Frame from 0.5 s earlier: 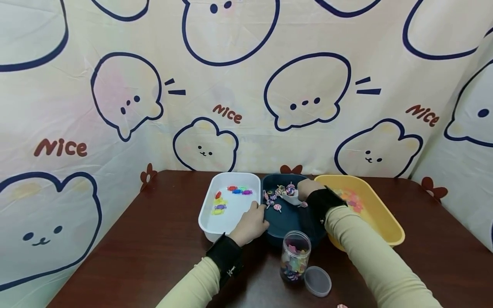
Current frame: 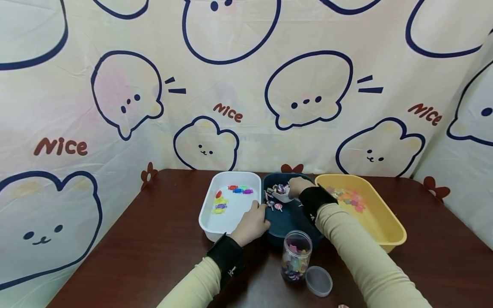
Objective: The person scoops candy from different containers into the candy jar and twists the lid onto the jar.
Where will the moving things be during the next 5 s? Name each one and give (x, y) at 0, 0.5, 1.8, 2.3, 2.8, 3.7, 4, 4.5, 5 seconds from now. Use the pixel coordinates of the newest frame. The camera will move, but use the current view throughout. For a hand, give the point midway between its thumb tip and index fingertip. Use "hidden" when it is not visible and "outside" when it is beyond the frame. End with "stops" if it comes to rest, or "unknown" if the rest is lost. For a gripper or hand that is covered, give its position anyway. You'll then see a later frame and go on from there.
white plastic scoop: hidden (277, 194) (285, 186) (302, 191) (324, 217) (327, 232) (327, 232) (327, 229) (327, 228)
left hand: (275, 215) (275, 215) (276, 215) (275, 215) (275, 215) (302, 239) (306, 244) stops

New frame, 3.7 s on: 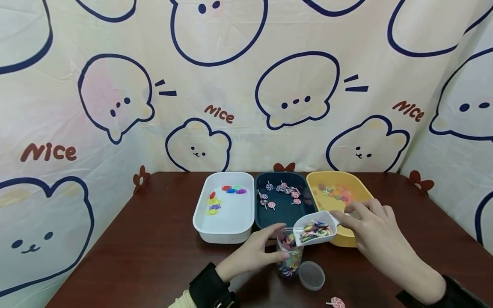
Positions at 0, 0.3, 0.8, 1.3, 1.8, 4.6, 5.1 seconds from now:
left hand: (295, 236) (298, 240) (299, 240) (299, 240) (297, 239) (271, 229) (271, 229)
right hand: (349, 225) (350, 223) (348, 222) (349, 219) (353, 216) unknown

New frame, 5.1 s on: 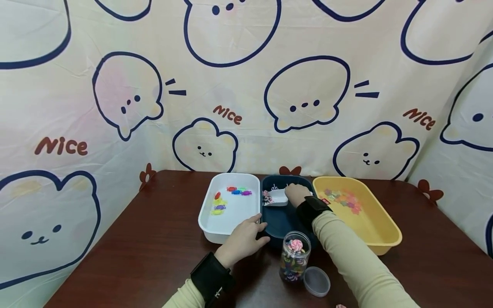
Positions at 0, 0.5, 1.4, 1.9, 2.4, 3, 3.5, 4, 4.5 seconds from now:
white plastic scoop: hidden hidden (326, 225) (317, 226) (320, 220) (316, 224) (311, 221) (300, 205) (268, 202)
left hand: (277, 233) (277, 232) (304, 240) (305, 243) (305, 243) (305, 243) (304, 242) (301, 240) (252, 222)

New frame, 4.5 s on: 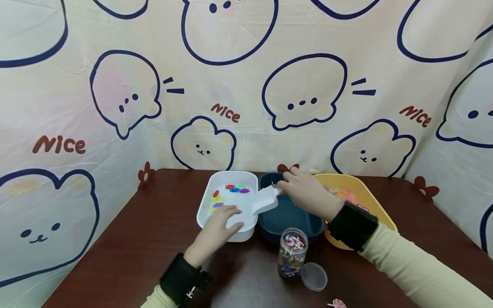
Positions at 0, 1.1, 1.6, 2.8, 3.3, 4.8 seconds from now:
white plastic scoop: (266, 199) (229, 197) (223, 206) (287, 196) (312, 218) (297, 222)
left hand: (251, 219) (221, 218) (221, 219) (221, 218) (274, 227) (298, 242)
right hand: (289, 192) (251, 194) (248, 203) (316, 198) (348, 216) (318, 228)

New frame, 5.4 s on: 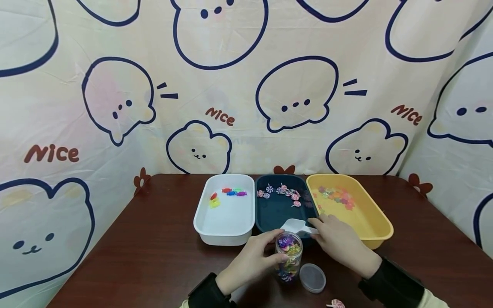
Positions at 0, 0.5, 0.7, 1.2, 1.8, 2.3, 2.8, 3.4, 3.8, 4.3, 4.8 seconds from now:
round translucent jar lid: (312, 278) (311, 277) (309, 277) (305, 233) (287, 244) stops
left hand: (295, 242) (298, 247) (300, 249) (299, 251) (300, 249) (301, 252) stops
right hand: (317, 231) (314, 281) (314, 284) (308, 236) (292, 251) (288, 243) (291, 257) (292, 259) (288, 255) (292, 254) (291, 243)

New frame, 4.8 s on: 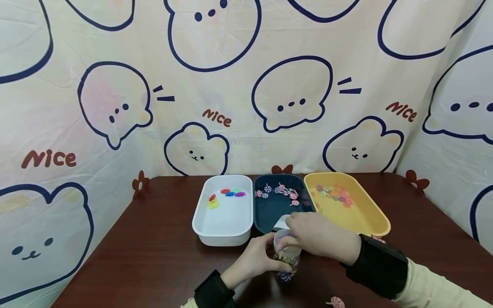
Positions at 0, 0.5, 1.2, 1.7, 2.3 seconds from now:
right hand: (289, 242) (289, 250) (292, 247) (290, 250) (289, 258)

